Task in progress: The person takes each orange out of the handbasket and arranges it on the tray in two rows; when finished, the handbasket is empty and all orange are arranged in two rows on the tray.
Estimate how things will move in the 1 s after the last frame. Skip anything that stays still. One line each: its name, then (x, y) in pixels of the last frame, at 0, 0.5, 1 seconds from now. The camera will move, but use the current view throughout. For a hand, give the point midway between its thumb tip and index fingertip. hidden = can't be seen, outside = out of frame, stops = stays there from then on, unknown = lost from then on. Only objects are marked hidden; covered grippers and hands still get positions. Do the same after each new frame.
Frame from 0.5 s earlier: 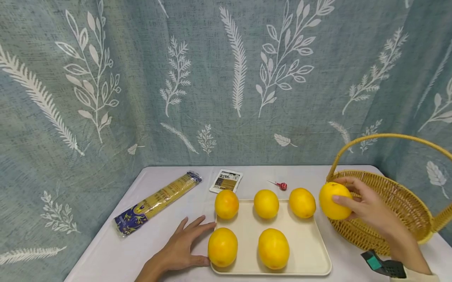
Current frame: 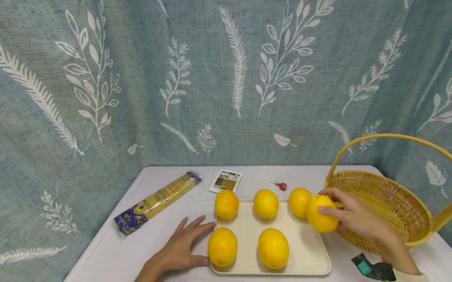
orange: (322, 213) (317, 234) (316, 245)
right hand: (305, 198) (296, 219) (296, 227)

